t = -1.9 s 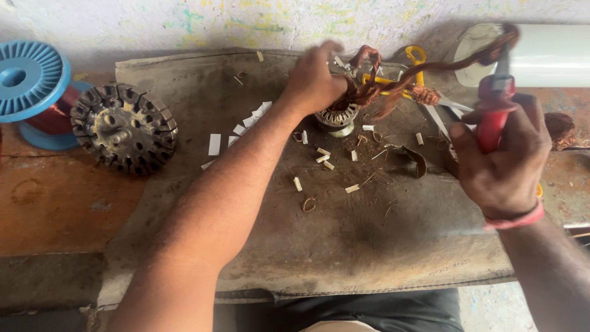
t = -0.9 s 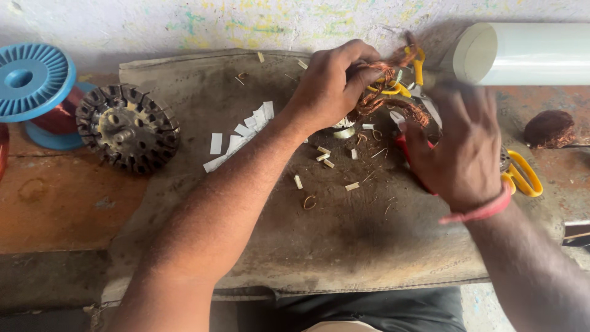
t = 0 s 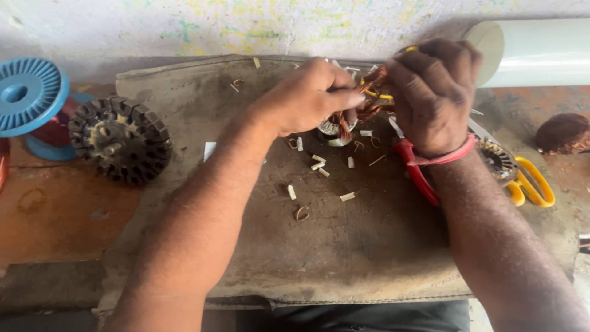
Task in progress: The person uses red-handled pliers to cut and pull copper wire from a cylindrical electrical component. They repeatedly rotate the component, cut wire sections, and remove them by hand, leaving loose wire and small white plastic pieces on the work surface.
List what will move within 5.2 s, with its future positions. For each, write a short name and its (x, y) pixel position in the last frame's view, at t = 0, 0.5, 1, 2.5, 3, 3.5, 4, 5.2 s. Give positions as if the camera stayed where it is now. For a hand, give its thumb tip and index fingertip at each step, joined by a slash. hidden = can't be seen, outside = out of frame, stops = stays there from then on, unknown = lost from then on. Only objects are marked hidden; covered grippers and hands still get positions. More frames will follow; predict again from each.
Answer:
bundle of copper wire: (373, 80) (372, 65) (369, 64) (365, 76) (370, 92) (371, 84) (369, 92) (378, 83)
left hand: (357, 100)/(351, 110) (360, 65)/(364, 73) (362, 64)/(346, 46) (344, 77)/(345, 92) (370, 97)/(362, 93) (358, 84)/(357, 99) (364, 99)/(361, 90) (371, 93)/(360, 88)
right hand: (386, 77)/(391, 65) (345, 117)/(390, 62) (384, 83)/(383, 74) (379, 90)/(401, 52) (386, 84)/(375, 102) (369, 92)/(383, 61) (381, 88)/(372, 108) (395, 73)/(393, 93)

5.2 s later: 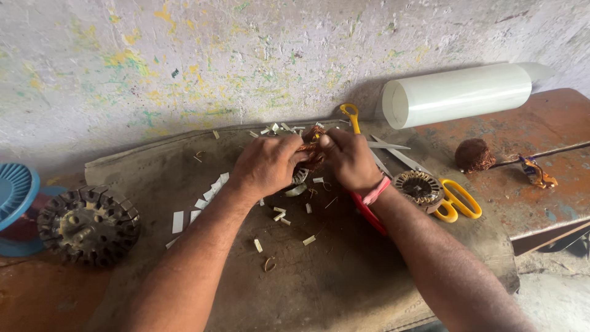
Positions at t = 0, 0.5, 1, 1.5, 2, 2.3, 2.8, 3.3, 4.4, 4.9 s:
red-handled pliers: (365, 207) (365, 207) (365, 207) (365, 207) (365, 207) (365, 207) (365, 207) (346, 187) (334, 197) (336, 192)
small cylindrical motor stator: (298, 173) (298, 173) (298, 173) (292, 168) (293, 168) (293, 169) (290, 155) (287, 149) (286, 154) (291, 155)
bundle of copper wire: (310, 148) (311, 149) (314, 150) (434, 125) (426, 152) stops
bundle of copper wire: hidden hidden hidden (316, 161) (316, 161) (310, 161) (289, 182) (297, 205) (285, 211) (285, 213)
left hand: (307, 156)/(297, 153) (307, 150)/(300, 136) (308, 145)/(294, 147) (295, 160)/(279, 132) (299, 156)/(286, 141) (302, 153)/(287, 146) (301, 145)/(287, 138) (290, 142)/(286, 131) (293, 150)/(290, 137) (300, 147)/(294, 141)
right hand: (321, 138)/(326, 152) (325, 140)/(318, 160) (323, 140)/(311, 164) (442, 130)/(433, 132) (332, 179)/(336, 154) (328, 160)/(330, 156) (301, 202)/(306, 185) (356, 211)/(365, 189) (353, 208)/(336, 205) (348, 211)/(351, 209)

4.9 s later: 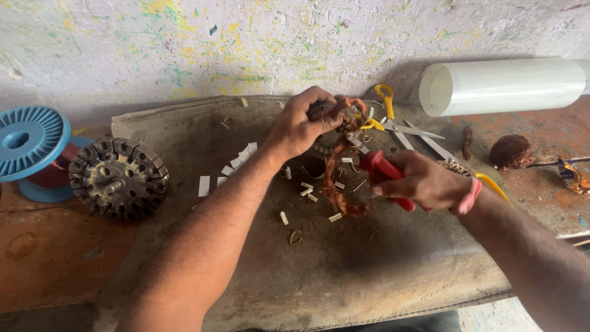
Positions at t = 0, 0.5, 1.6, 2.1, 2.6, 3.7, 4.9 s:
red-handled pliers: (382, 170) (373, 163) (381, 172) (373, 174) (365, 164) (425, 145) (388, 171)
small cylindrical motor stator: (327, 128) (326, 131) (318, 125) (325, 131) (320, 136) (318, 149) (318, 149)
bundle of copper wire: (330, 184) (319, 179) (301, 180) (297, 182) (297, 179) (377, 111) (328, 118)
left hand: (341, 120)/(334, 113) (333, 105)/(337, 109) (333, 121)/(333, 101) (341, 133)/(344, 111) (335, 109)/(340, 111) (323, 94)/(323, 81) (334, 102)/(332, 89)
right hand: (381, 193)/(383, 191) (376, 177)/(374, 161) (391, 195)/(372, 174) (385, 194)/(371, 188) (370, 174)/(372, 157) (403, 158)/(414, 144) (343, 113)/(337, 107)

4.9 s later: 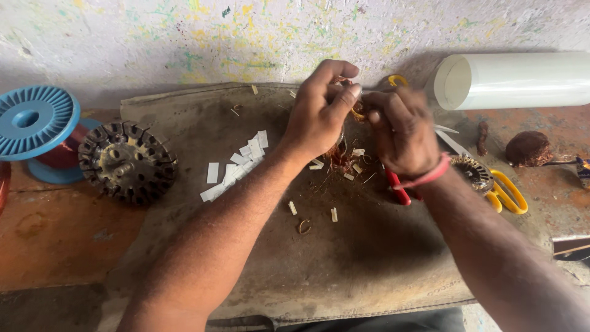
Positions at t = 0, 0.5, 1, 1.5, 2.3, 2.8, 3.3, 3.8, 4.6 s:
bundle of copper wire: (355, 106) (343, 118) (342, 132) (358, 105) (366, 121) (353, 99) (359, 120) (362, 102) (366, 131)
left hand: (357, 91)/(355, 77) (344, 87)/(342, 72) (331, 75)/(334, 106) (370, 106)/(367, 94) (363, 131)/(359, 132) (346, 101)/(341, 107) (361, 132)/(353, 125) (346, 107)/(336, 113) (365, 137)/(349, 135)
right hand: (366, 103)/(361, 96) (335, 141)/(348, 110) (345, 135)/(344, 133) (374, 118)/(374, 114) (377, 119)/(378, 118) (393, 115)/(425, 73) (376, 121)/(375, 120) (379, 120)/(402, 88) (375, 117)/(373, 138)

